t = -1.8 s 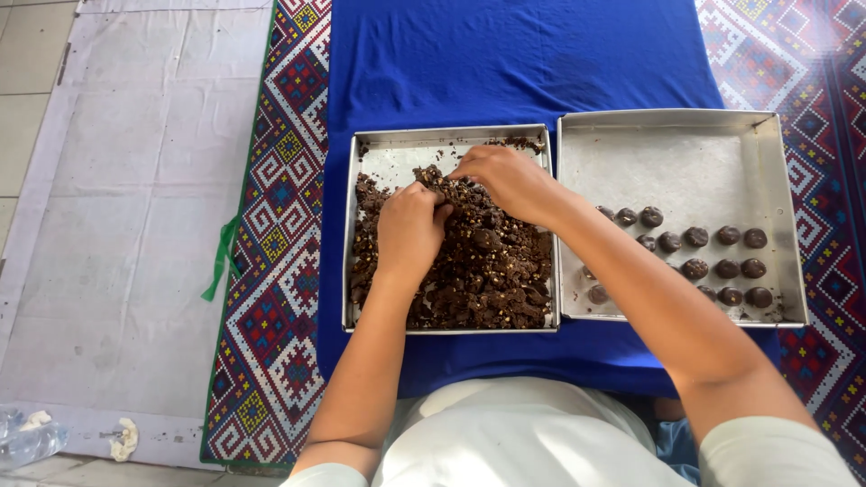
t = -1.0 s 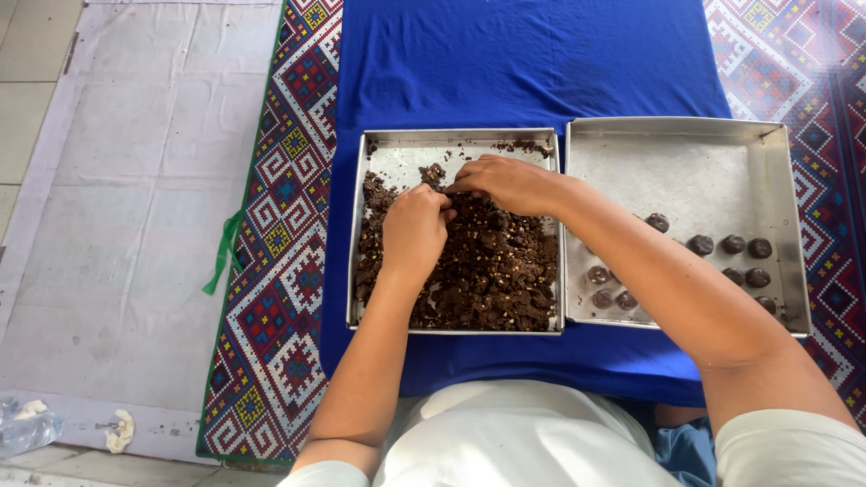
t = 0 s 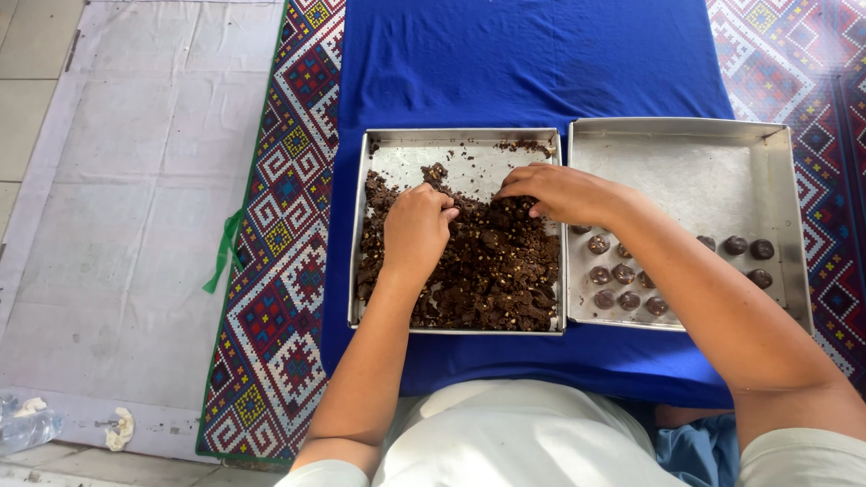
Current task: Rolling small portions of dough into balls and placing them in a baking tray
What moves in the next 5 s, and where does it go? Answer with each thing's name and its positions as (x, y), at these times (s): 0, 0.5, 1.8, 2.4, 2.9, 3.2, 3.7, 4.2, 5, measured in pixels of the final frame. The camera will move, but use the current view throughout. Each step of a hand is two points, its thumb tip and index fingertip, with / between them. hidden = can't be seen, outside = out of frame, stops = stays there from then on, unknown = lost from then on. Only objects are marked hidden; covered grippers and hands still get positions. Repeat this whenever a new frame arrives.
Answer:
left hand: (454, 211)/(451, 206) (464, 174)/(467, 162) (444, 167)/(491, 157) (438, 170)/(511, 145) (434, 171)/(501, 143) (433, 168)/(494, 140) (437, 173)/(490, 144) (427, 175)/(491, 140) (435, 178)/(489, 143)
right hand: (532, 214)/(506, 198) (533, 195)/(515, 201) (482, 242)/(465, 218) (478, 230)/(462, 199) (469, 237)/(454, 221) (469, 238)/(463, 217) (469, 239)/(459, 229) (465, 238)/(460, 223) (471, 238)/(472, 217)

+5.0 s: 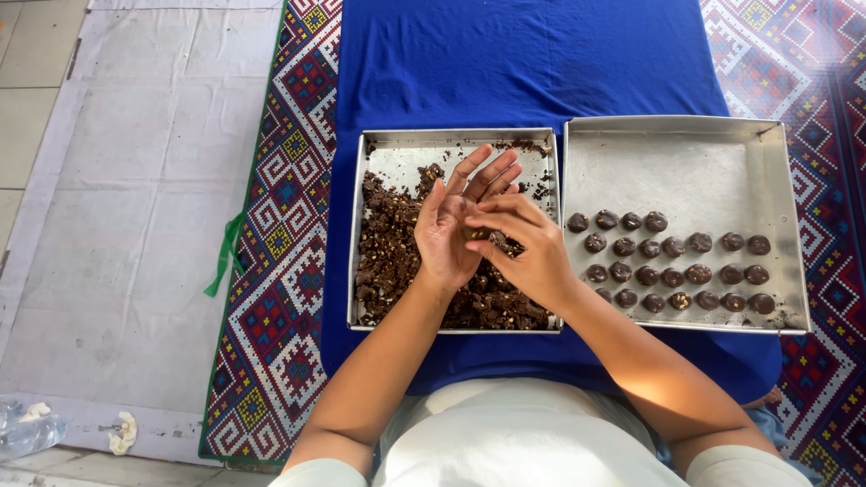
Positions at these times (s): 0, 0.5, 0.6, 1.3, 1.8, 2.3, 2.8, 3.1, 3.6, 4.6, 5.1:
small chocolate dough ball: (475, 234) (496, 199) (498, 198) (522, 187) (531, 178) (526, 180) (522, 182) (527, 182) (525, 187) (490, 227) (486, 223)
nutty chocolate dough piece: hidden hidden hidden (500, 196) (500, 194) (504, 195) (503, 193) (506, 196) (470, 229) hidden hidden
left hand: (432, 182)/(485, 147) (505, 195)/(501, 179) (506, 197)/(500, 181) (495, 193)/(500, 183) (491, 188)/(498, 175) (493, 189)/(500, 178) (493, 189)/(497, 176) (504, 193)/(504, 178) (475, 232)/(479, 227) (487, 167)/(526, 149) (488, 149)/(542, 129)
right hand: (469, 242)/(469, 221) (502, 202)/(491, 184) (504, 204)/(495, 189) (520, 195)/(521, 174) (535, 184)/(529, 158) (532, 189)/(526, 163) (522, 194)/(518, 163) (530, 190)/(519, 167) (529, 191)/(522, 174) (494, 226)/(479, 223) (487, 220)/(481, 215)

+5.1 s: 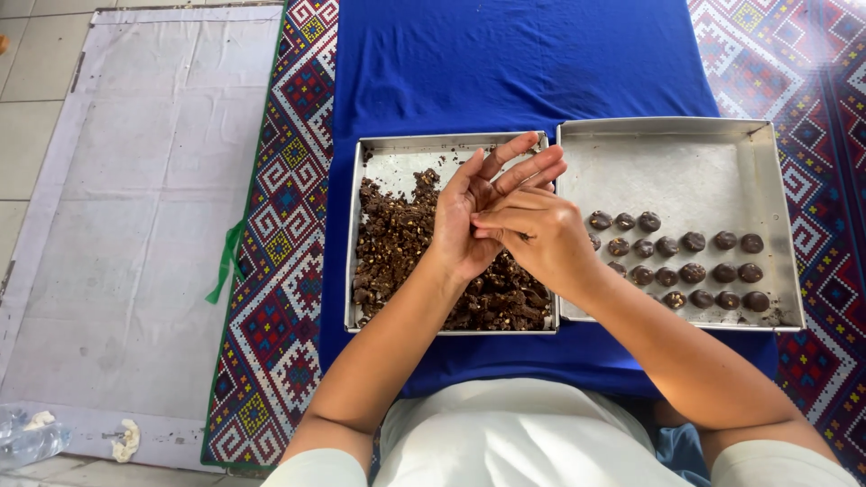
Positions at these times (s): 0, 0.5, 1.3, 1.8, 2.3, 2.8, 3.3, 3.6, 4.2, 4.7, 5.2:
small chocolate dough ball: (478, 226) (478, 228) hidden hidden hidden hidden (468, 225) (495, 204) (483, 234) (475, 245) (473, 245)
left hand: (478, 153)/(531, 132) (462, 157)/(529, 136) (479, 194)/(552, 171) (503, 183)/(569, 175) (454, 182)/(515, 142) (427, 272)/(416, 181) (449, 168)/(508, 143) (451, 170)/(506, 146) (444, 178)/(500, 147) (471, 174)/(519, 147) (470, 176)/(527, 158)
right hand: (478, 222)/(472, 218) (487, 233)/(474, 223) (452, 250)/(438, 184) (425, 302)/(401, 222) (444, 268)/(434, 176) (444, 256)/(430, 168) (477, 236)/(455, 226) (500, 209)/(489, 193) (491, 243)/(474, 231) (479, 245)/(468, 236) (478, 245)/(471, 237)

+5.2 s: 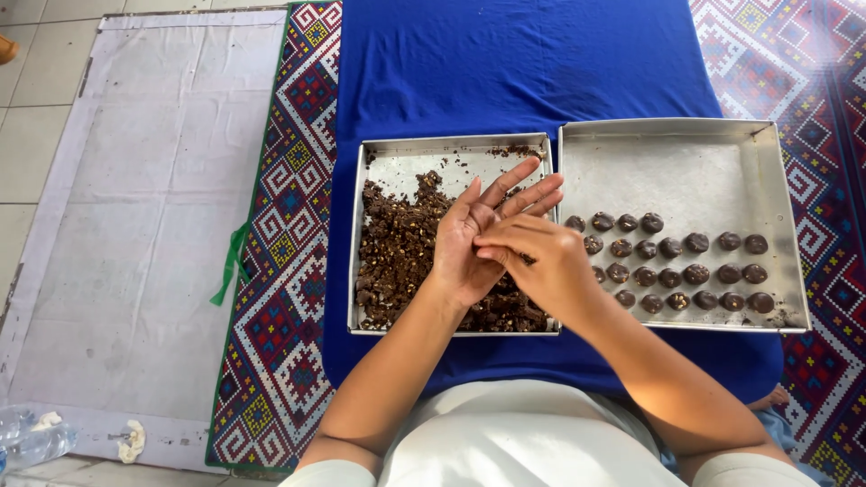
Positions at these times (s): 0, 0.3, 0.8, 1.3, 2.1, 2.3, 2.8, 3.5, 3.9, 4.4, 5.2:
left hand: (476, 180)/(533, 161) (464, 179)/(523, 157) (466, 175)/(512, 147) (444, 178)/(507, 147) (454, 176)/(503, 142) (456, 175)/(505, 143) (444, 170)/(494, 135) (448, 178)/(505, 139) (453, 182)/(511, 146) (469, 184)/(524, 162) (491, 199)/(552, 184)
right hand: (483, 249)/(477, 241) (478, 252)/(467, 240) (479, 261)/(471, 247) (478, 257)/(468, 236) (487, 265)/(468, 240) (485, 272)/(466, 248) (491, 286)/(462, 240) (474, 259)/(466, 241) (474, 253)/(472, 238) (449, 258)/(440, 165) (409, 364)/(375, 271)

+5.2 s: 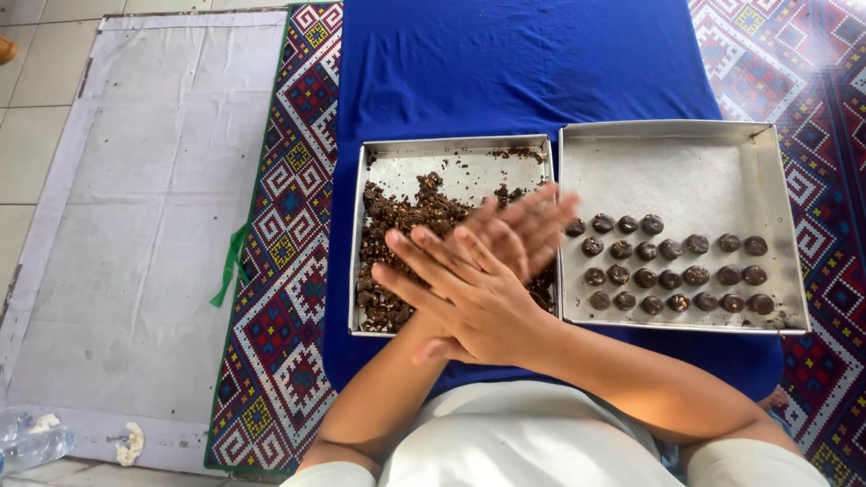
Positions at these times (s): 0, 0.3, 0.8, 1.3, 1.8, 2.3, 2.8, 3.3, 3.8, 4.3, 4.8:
left hand: (493, 199)/(555, 184) (512, 219)/(580, 210) (463, 189)/(527, 168) (485, 201)/(552, 187) (473, 194)/(531, 176) (468, 193)/(529, 166) (466, 192)/(532, 164) (454, 192)/(522, 160) (458, 192)/(511, 158) (471, 191)/(522, 156) (461, 188)/(523, 153)
right hand: (411, 365)/(377, 271) (411, 347)/(385, 232) (427, 356)/(400, 252) (436, 295)/(421, 189) (530, 333)/(491, 257) (512, 336)/(482, 268) (511, 342)/(478, 268) (532, 320)/(488, 261) (493, 256)/(494, 255) (494, 297)/(471, 256) (515, 328)/(484, 259)

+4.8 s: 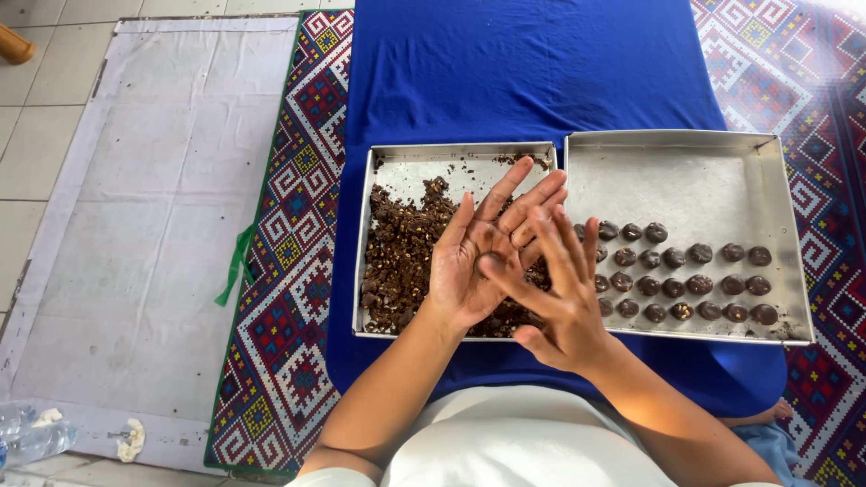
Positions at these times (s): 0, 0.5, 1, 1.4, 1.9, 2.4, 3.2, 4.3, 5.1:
small chocolate dough ball: (487, 265) (486, 263) (506, 288) (691, 229) (681, 233) stops
small chocolate dough lump: hidden hidden hidden hidden hidden (489, 253) (504, 250) (510, 240) (527, 235)
left hand: (467, 195)/(529, 163) (464, 194)/(524, 158) (459, 201)/(514, 171) (428, 212)/(468, 177) (426, 215)/(459, 177) (431, 215)/(443, 176) (506, 256)/(506, 241) (510, 241)/(504, 221) (506, 240)/(505, 231)
right hand: (518, 334)/(489, 265) (506, 329)/(483, 257) (500, 299)/(499, 286) (694, 223)/(694, 221) (705, 229)/(679, 219) (488, 267)/(482, 240) (512, 253)/(507, 243) (517, 244)/(509, 224) (537, 236)/(527, 222)

